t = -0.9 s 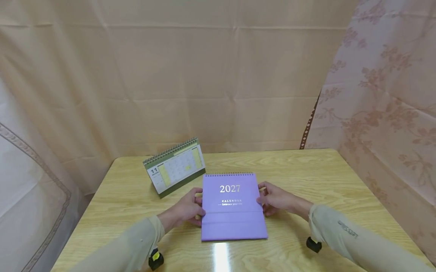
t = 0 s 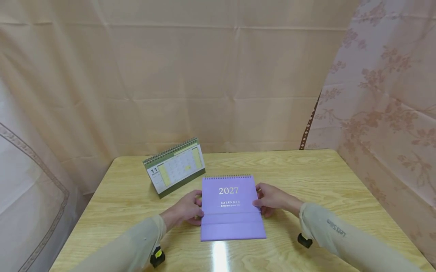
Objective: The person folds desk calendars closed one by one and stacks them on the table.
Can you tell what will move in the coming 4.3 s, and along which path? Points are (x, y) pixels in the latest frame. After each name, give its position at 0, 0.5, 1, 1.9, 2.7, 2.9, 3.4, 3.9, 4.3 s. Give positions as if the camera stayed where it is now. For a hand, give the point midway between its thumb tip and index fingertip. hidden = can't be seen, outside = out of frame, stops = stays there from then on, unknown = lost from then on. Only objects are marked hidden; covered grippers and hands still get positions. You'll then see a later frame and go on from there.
left hand: (204, 204) (204, 206) (202, 207) (202, 205) (204, 202) (201, 197) (185, 185) (143, 149) (139, 165)
right hand: (255, 198) (255, 198) (253, 199) (253, 199) (251, 190) (246, 182) (234, 171) (218, 152) (204, 143)

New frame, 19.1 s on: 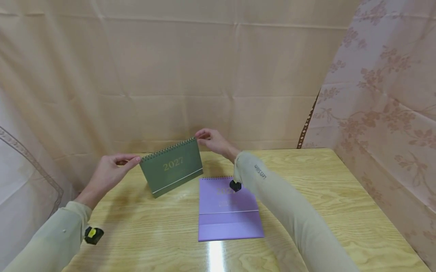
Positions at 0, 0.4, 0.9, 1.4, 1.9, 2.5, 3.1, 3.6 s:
left hand: (141, 159) (141, 160) (141, 160) (140, 159) (144, 166) (145, 170) (147, 173) (148, 176)
right hand: (197, 140) (197, 140) (198, 141) (198, 139) (198, 146) (198, 148) stops

